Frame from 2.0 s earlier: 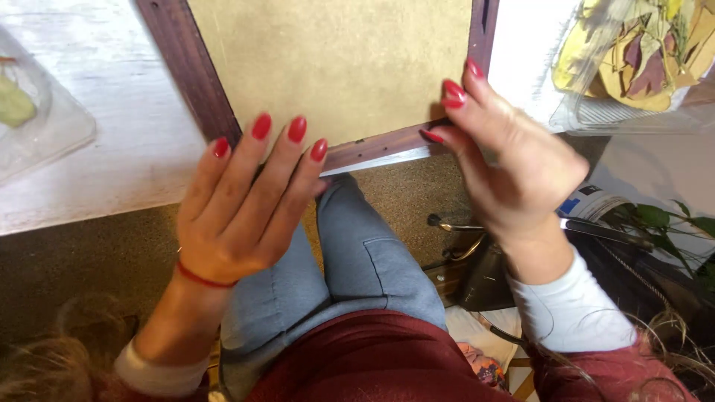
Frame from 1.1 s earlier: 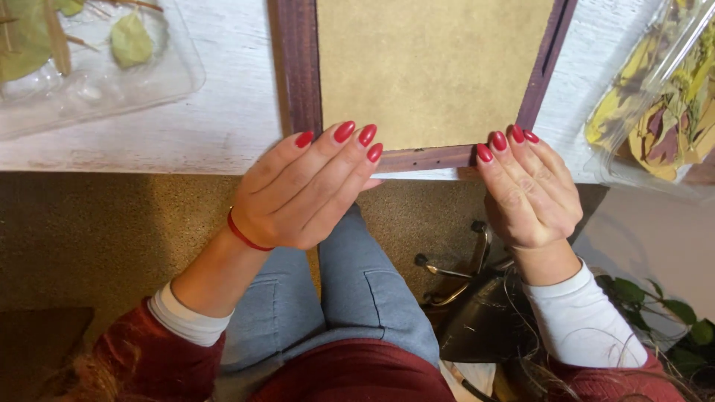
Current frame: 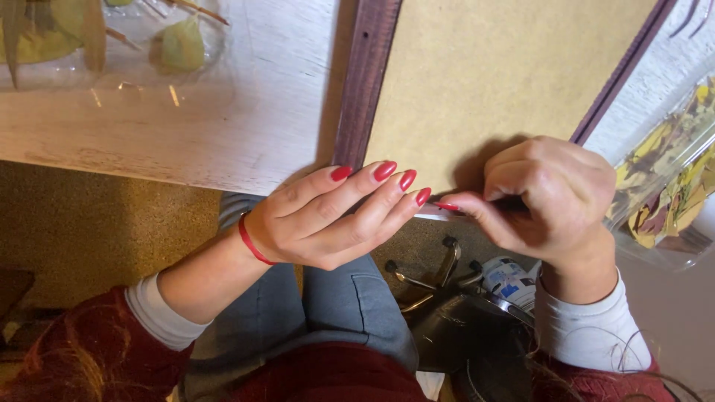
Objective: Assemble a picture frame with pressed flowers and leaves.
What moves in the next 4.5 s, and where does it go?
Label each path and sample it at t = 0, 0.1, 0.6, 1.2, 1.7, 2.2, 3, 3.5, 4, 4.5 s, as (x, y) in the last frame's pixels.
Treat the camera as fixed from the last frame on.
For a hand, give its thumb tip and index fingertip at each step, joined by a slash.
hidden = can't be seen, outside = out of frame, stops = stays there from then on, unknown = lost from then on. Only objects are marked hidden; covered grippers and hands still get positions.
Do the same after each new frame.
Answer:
dark wooden picture frame: (503, 73) (501, 69) (502, 63) outside outside (548, 9) outside outside hidden hidden
tan backing board: (503, 73) (503, 73) (503, 73) (503, 73) (503, 73) (503, 73) outside outside outside hidden
left hand: (386, 197)/(416, 187) (383, 199)/(413, 189) (379, 211)/(413, 199) (410, 210)/(428, 190) (416, 195)/(432, 189) (410, 193)/(438, 189) (502, 159)/outside (574, 75)/outside unknown
right hand: (443, 200)/(489, 191) (441, 198)/(488, 190) (439, 201)/(492, 205) (472, 195)/(529, 175) (489, 198)/(534, 177) (473, 187)/(539, 183) (560, 122)/outside (702, 165)/outside unknown

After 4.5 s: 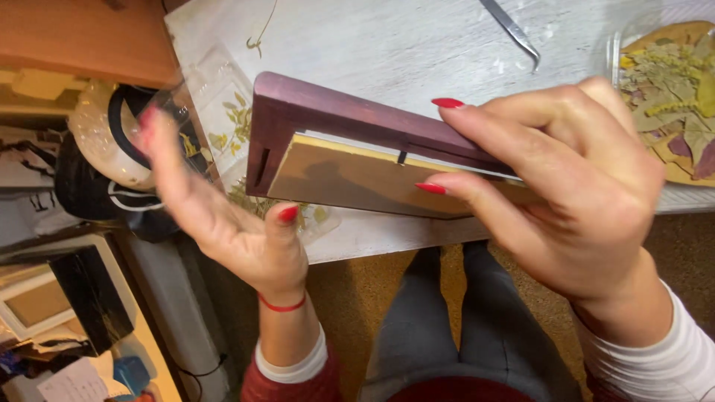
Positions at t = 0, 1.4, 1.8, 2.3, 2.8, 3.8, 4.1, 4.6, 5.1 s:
dark wooden picture frame: (397, 151) (391, 136) (388, 140) (389, 126) (417, 94) (357, 119) (371, 125) (409, 153) (408, 149)
tan backing board: (385, 184) (381, 165) (379, 171) (383, 156) (411, 112) (346, 138) (355, 137) (400, 158) (402, 153)
left hand: (275, 194)/(135, 155) (341, 139)/(289, 89) (335, 143)/(285, 89) (332, 120)/(277, 64) (330, 176)/(298, 132) (299, 183)/(283, 159) (301, 182)/(289, 158) (336, 152)/(327, 134) (340, 147)/(322, 129)
right hand: (437, 180)/(461, 105) (435, 150)/(441, 104) (439, 145)/(445, 104) (445, 136)/(442, 91) (531, 87)/(546, 29) (433, 95)/(439, 75) (451, 102)/(456, 87) (504, 105)/(510, 114) (491, 98)/(519, 125)

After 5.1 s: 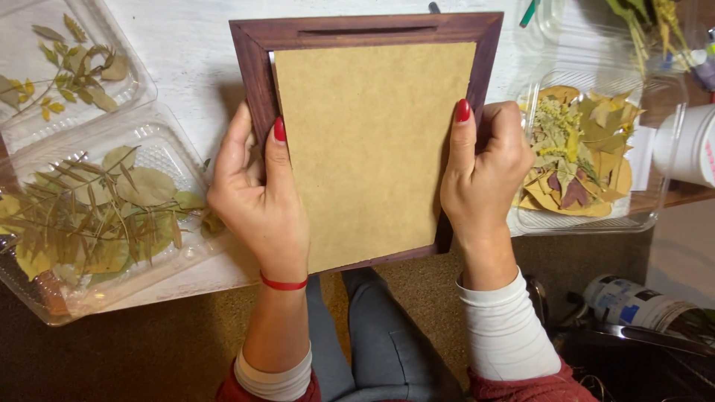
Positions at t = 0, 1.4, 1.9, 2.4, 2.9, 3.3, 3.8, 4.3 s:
dark wooden picture frame: (369, 145) (372, 135) (374, 137) (369, 140) (373, 133) (370, 135) (361, 132) (367, 127)
tan backing board: (371, 151) (376, 140) (377, 139) (369, 140) (374, 135) (372, 136) (361, 132) (366, 130)
left hand: (276, 129)/(246, 97) (271, 125)/(238, 100) (271, 125)/(244, 99) (285, 134)/(243, 93) (286, 132)/(245, 90) (283, 129)/(247, 92) (285, 124)/(252, 86) (298, 121)/(249, 83)
right hand: (462, 105)/(473, 135) (469, 115)/(474, 136) (467, 101)/(472, 132) (469, 96)/(470, 123) (452, 115)/(461, 99) (450, 115)/(460, 98) (439, 116)/(448, 97) (436, 116)/(450, 96)

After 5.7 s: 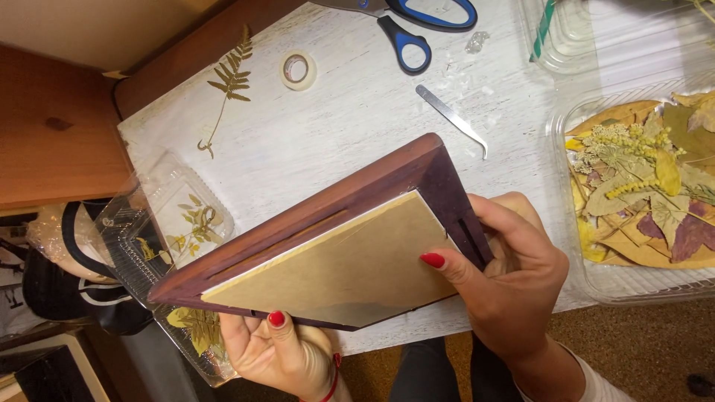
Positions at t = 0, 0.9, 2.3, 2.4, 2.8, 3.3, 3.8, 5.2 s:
dark wooden picture frame: (341, 251) (346, 258) (339, 250) (392, 252) (380, 331) (370, 350) (324, 264) (361, 312)
tan backing board: (346, 271) (354, 266) (348, 259) (408, 263) (379, 262) (349, 262) (325, 262) (345, 297)
left hand: (274, 304)/(225, 277) (279, 297)/(234, 271) (281, 303)/(237, 283) (313, 330)/(276, 312) outside outside (278, 264)/(254, 242) (347, 254)/(355, 213)
right hand: (428, 251)/(453, 198) (436, 250)/(454, 206) (432, 223)/(441, 184) (448, 232)/(461, 185) (481, 221)/(498, 170) (439, 209)/(452, 165) (371, 225)/(377, 187) outside

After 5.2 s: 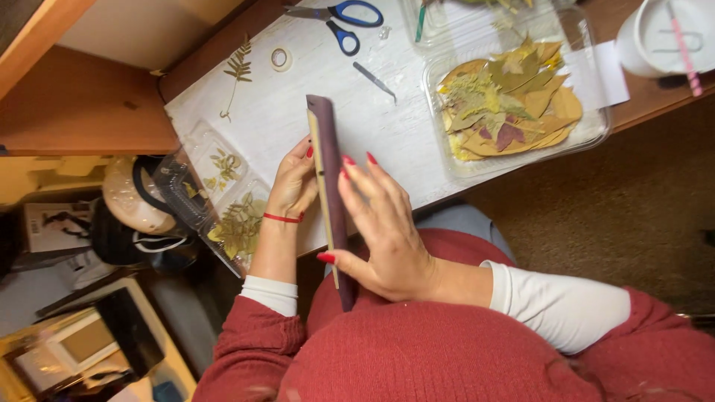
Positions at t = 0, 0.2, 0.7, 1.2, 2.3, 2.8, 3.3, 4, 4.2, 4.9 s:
dark wooden picture frame: (332, 201) (304, 188) (319, 159) (332, 156) (338, 151) stops
tan backing board: (321, 190) (319, 180) (314, 160) (322, 156) (324, 159) (317, 144) (242, 168) (264, 260) (265, 255) (268, 246)
left hand: (319, 154)/(327, 132) (298, 158)/(310, 128) (280, 152)/(279, 142) (289, 151)/(274, 147) (289, 132)/(285, 120) (266, 134)/(269, 142) (210, 179)/(211, 163) (263, 234)/(269, 226) (266, 231)/(272, 220) (252, 228)/(262, 223)
right hand: (324, 252)/(346, 172) (309, 276)/(320, 191) (356, 153)/(347, 123) (369, 138)/(367, 119) (352, 95)/(344, 85) (334, 99)/(333, 98) unknown

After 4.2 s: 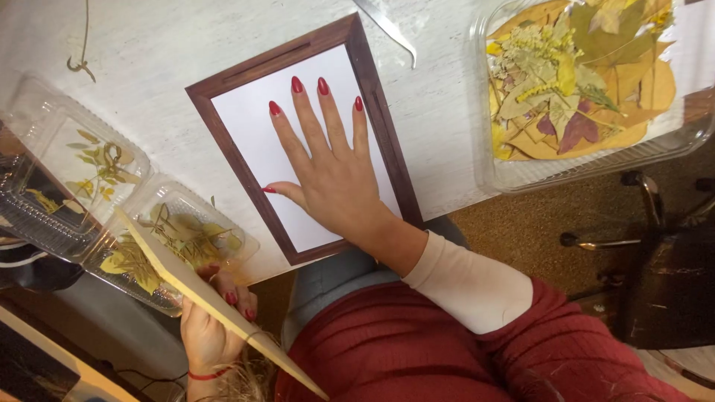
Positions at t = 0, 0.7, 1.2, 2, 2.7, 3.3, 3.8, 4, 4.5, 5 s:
tan backing board: (212, 301) (209, 282) (299, 222) (313, 153) (309, 157) (302, 153) (300, 163) (302, 163) (310, 176) (311, 189)
left hand: (209, 283)/(213, 265) (182, 279)/(197, 271) (247, 265)/(255, 244) (318, 260)/(239, 207) (323, 257)/(245, 204) (323, 248)/(257, 196) (319, 240)/(255, 198) (322, 241)/(256, 197) (312, 236)/(257, 196) (321, 231)/(249, 190)
right hand: (265, 194)/(274, 109) (264, 191)/(274, 107) (363, 246)/(353, 197) (383, 163)/(388, 133) (378, 171)/(391, 130) (368, 205)/(380, 144) (371, 231)/(360, 169) (370, 230)/(360, 173) (379, 225)/(373, 163) (391, 220)/(368, 145)

